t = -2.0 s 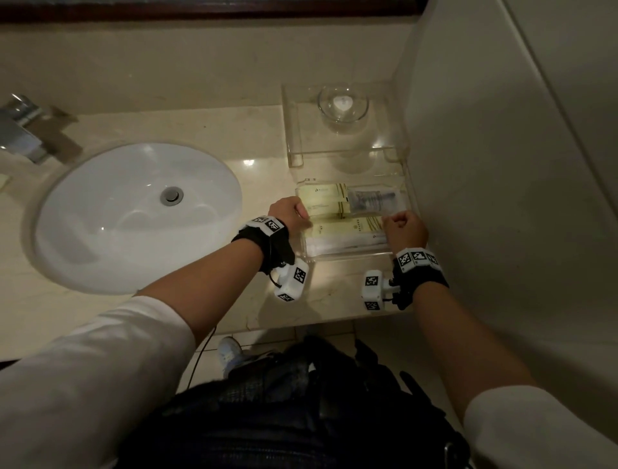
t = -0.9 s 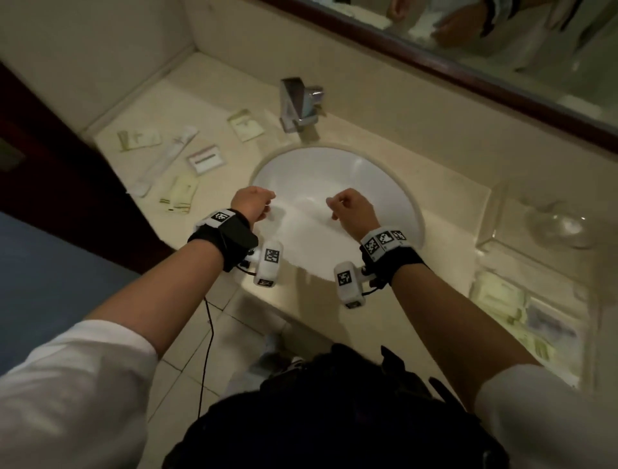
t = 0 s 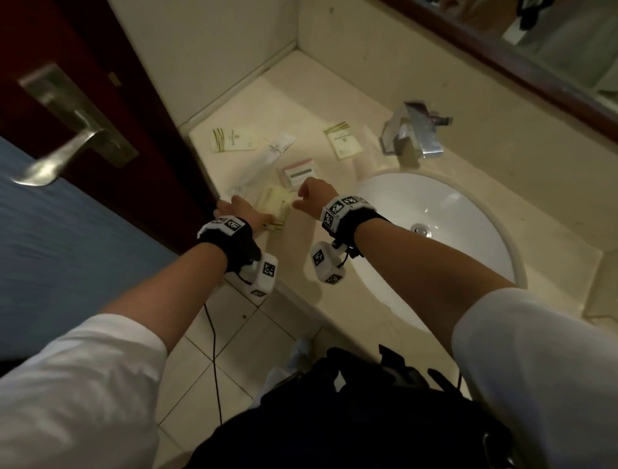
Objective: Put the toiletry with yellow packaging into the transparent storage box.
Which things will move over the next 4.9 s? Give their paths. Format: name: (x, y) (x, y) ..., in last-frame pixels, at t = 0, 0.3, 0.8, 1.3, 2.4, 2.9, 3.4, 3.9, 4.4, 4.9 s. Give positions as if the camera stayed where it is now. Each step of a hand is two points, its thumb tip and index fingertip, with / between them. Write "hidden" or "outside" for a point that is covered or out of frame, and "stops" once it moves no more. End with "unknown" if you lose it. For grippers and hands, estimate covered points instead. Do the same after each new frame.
yellow toiletry packet: (275, 206) (271, 202) (272, 204) (296, 208) (562, 306) outside outside outside (612, 432) (603, 430)
left hand: (277, 216)/(238, 206) (277, 218)/(245, 212) (263, 216)/(258, 209) (280, 207)/(272, 205) (545, 291)/(546, 287) (616, 367)/(613, 365) outside outside (607, 418)/(596, 408) (594, 416)/(595, 413)
right hand: (292, 201)/(302, 194) (279, 213)/(289, 188) (281, 202)/(295, 189) (311, 205)/(322, 210) (576, 319)/(587, 331) outside outside outside outside outside

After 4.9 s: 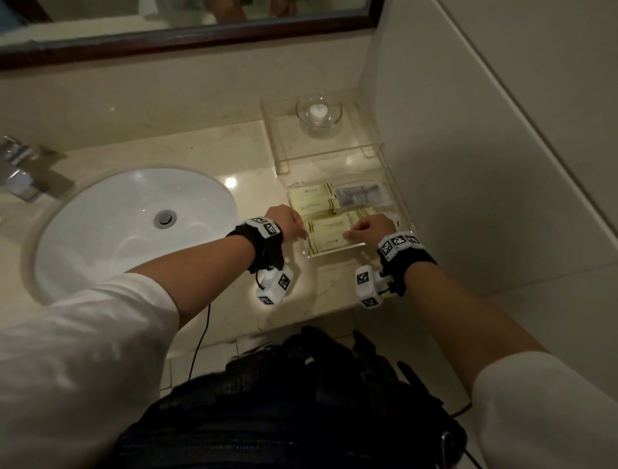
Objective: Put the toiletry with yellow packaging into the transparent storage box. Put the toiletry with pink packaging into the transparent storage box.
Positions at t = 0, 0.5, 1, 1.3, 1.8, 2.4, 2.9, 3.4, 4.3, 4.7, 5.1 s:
pink and white toiletry packet: outside outside outside outside outside outside outside outside outside (48, 246) (165, 222)
left hand: (310, 234)/(304, 232) (309, 236)/(300, 232) (297, 229)/(286, 226) (263, 214)/(249, 217) (142, 230)/(130, 240) outside outside outside outside (31, 248)/(27, 251) (156, 221)/(149, 227)
right hand: (343, 234)/(349, 234) (344, 236)/(359, 230) (350, 218)/(364, 224) (314, 201)/(330, 206) (180, 209)/(196, 212) (48, 252)/(65, 248) outside/(13, 252) outside outside (66, 240)/(78, 241) (185, 216)/(197, 223)

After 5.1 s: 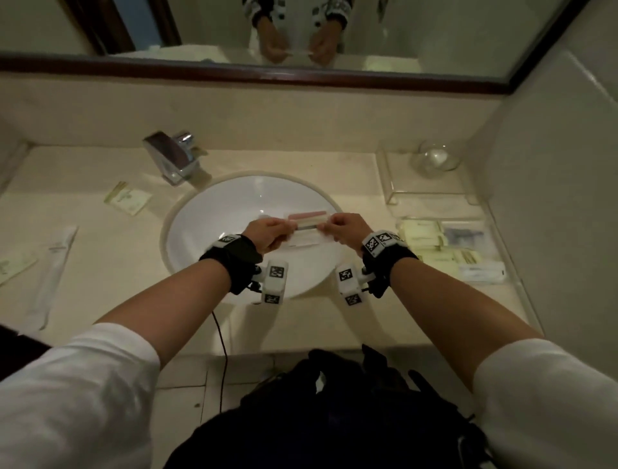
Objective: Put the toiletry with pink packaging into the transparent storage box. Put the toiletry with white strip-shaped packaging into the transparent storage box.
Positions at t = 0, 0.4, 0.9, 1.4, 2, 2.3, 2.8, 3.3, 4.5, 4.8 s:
pink and white toiletry packet: (308, 227) (385, 227) (457, 231) (471, 233) stops
left hand: (296, 225)/(293, 229) (375, 223)/(371, 227) (446, 225)/(437, 229) (466, 226)/(448, 229) (462, 228)/(448, 227) (464, 225)/(453, 224) (433, 202)/(429, 211) (364, 210)/(364, 220) (63, 271)/(68, 271) (36, 294)/(24, 302)
right hand: (319, 225)/(331, 233) (393, 226)/(402, 235) (472, 231)/(474, 236) (492, 232)/(487, 232) (486, 237)/(486, 232) (492, 234)/(491, 228) (464, 216)/(470, 220) (398, 214)/(403, 214) (131, 236)/(132, 230) (93, 235)/(102, 228)

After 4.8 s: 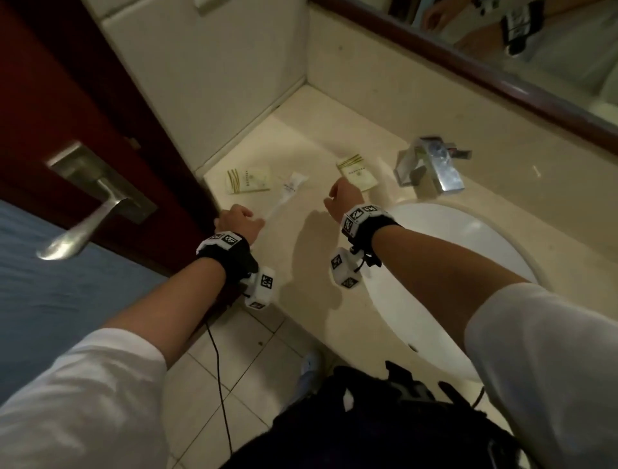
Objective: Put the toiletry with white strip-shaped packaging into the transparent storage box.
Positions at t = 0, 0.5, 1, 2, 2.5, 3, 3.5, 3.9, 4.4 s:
long white strip-shaped packet: (275, 205) (276, 205) (276, 205) (399, 220) (554, 307) outside outside outside outside
left hand: (263, 219)/(250, 217) (264, 226)/(254, 224) (261, 224)/(254, 222) (354, 204)/(351, 209) (499, 269)/(494, 270) outside outside outside outside
right hand: (326, 197)/(333, 194) (300, 196)/(313, 177) (299, 183)/(312, 177) (466, 227)/(467, 230) outside outside outside outside outside

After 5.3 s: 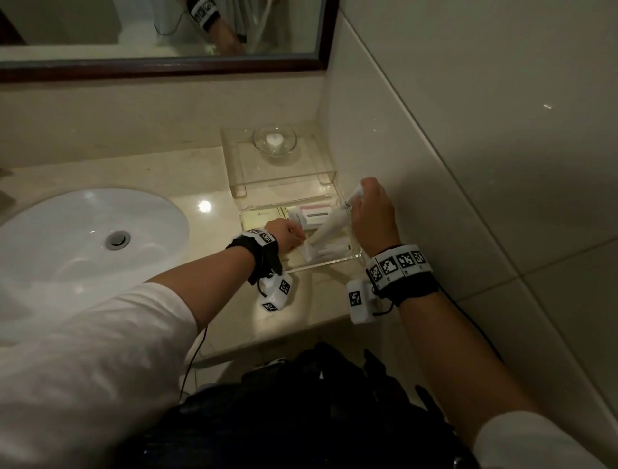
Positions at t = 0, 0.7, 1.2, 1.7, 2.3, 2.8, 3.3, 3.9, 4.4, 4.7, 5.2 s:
long white strip-shaped packet: (334, 222) (337, 234) (332, 237) (330, 235) (313, 244) (305, 256) (303, 257) (298, 259) stops
left hand: (301, 243)/(305, 240) (297, 247)/(305, 244) (289, 241)/(301, 242) (290, 236)/(301, 236) (279, 247)/(283, 245) (278, 251)/(279, 248) (276, 252)/(280, 248) (267, 245)/(273, 246) (258, 260)/(277, 246) (264, 256)/(277, 242) (265, 256)/(280, 247)
right hand: (359, 194)/(359, 187) (367, 213)/(372, 207) (366, 215)/(374, 205) (372, 209)/(377, 199) (353, 221)/(361, 213) (349, 241)/(351, 230) (346, 247)/(349, 241) (337, 246)/(340, 238) stops

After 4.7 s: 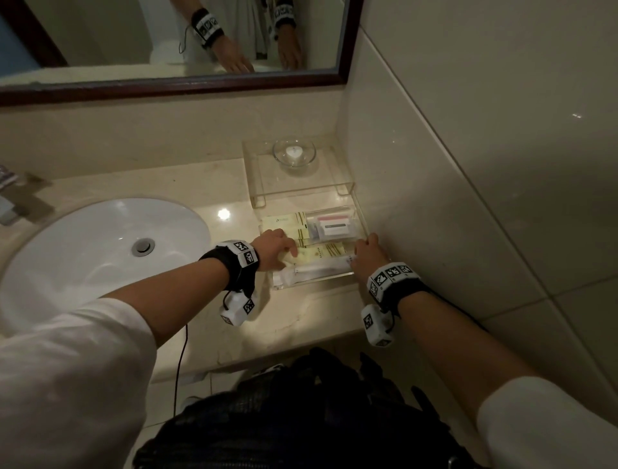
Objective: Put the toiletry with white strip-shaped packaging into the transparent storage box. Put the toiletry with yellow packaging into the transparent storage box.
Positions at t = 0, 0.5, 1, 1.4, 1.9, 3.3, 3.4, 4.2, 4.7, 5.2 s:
yellow toiletry packet: hidden hidden hidden hidden outside outside outside outside outside (120, 244)
left hand: (282, 266)/(295, 253) (283, 267)/(298, 257) (280, 261)/(297, 262) (281, 247)/(297, 248) (171, 253)/(188, 245) outside outside outside outside (88, 255)/(87, 251)
right hand: (352, 257)/(358, 251) (354, 258)/(359, 249) (347, 261)/(359, 249) (344, 246)/(347, 236) (193, 235)/(187, 230) outside outside outside outside (144, 238)/(148, 242)

